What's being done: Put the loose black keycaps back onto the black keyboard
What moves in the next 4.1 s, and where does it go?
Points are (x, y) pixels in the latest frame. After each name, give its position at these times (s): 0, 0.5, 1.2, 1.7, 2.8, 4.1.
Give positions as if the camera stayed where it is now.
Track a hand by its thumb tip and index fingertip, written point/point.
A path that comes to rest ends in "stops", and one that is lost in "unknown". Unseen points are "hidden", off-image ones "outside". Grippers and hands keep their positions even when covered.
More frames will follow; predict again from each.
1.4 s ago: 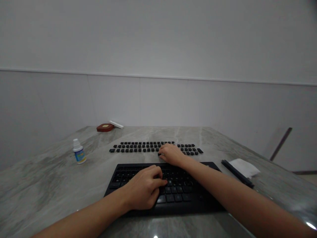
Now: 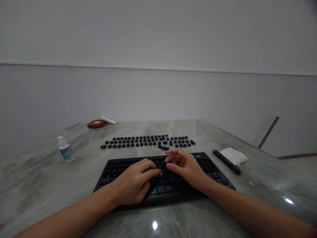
small black keycap: (173, 162) (165, 169) (168, 169) (165, 173) hidden hidden
left hand: (146, 179)/(163, 173) (147, 179)/(164, 174) (147, 179)/(161, 178) (149, 181)/(165, 178) (150, 184)/(170, 180) (147, 183)/(166, 179)
right hand: (167, 167)/(165, 155) (167, 173)/(162, 162) (170, 168)/(169, 168) (168, 174)/(165, 177) (169, 180)/(171, 186) (159, 145)/(157, 146)

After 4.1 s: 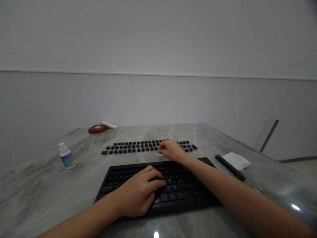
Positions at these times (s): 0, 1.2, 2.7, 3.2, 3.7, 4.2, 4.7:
small black keycap: (160, 149) (177, 173) (177, 182) (175, 181) (176, 183) (175, 182) (174, 185)
right hand: (161, 151)/(159, 151) (177, 173)/(171, 167) (177, 184)/(178, 187) (178, 185)/(170, 168) (177, 184)/(173, 185) (177, 183)/(175, 184) (176, 185)/(178, 191)

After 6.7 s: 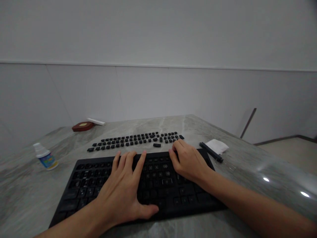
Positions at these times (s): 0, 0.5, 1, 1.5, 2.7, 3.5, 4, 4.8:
wide black keycap: (157, 145) (157, 145) (157, 145) (156, 146) (166, 172) (167, 169) (166, 171) (157, 177)
left hand: (152, 207)/(147, 153) (153, 207)/(145, 161) (154, 207)/(146, 162) (154, 209)/(146, 162) (155, 206)/(148, 163) (155, 206)/(148, 162) (152, 209)/(147, 163) (150, 183)/(154, 183)
right hand: (172, 149)/(173, 153) (167, 156)/(169, 159) (165, 151)/(165, 152) (156, 148)/(157, 147) (166, 177)/(162, 170) (168, 174)/(163, 167) (168, 178)/(163, 169) (161, 171)/(164, 170)

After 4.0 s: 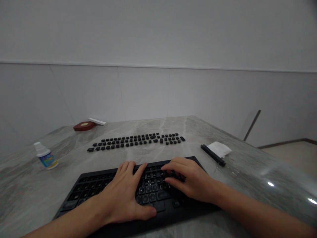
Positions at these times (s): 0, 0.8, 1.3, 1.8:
wide black keycap: (166, 174) (156, 180) (151, 185) (154, 178)
left hand: (151, 213)/(147, 165) (149, 186)/(153, 186) (143, 188)/(151, 188) (145, 181)/(154, 175)
right hand: (167, 181)/(163, 172) (161, 173)/(164, 172) (175, 158)/(183, 161) (163, 177)/(160, 164)

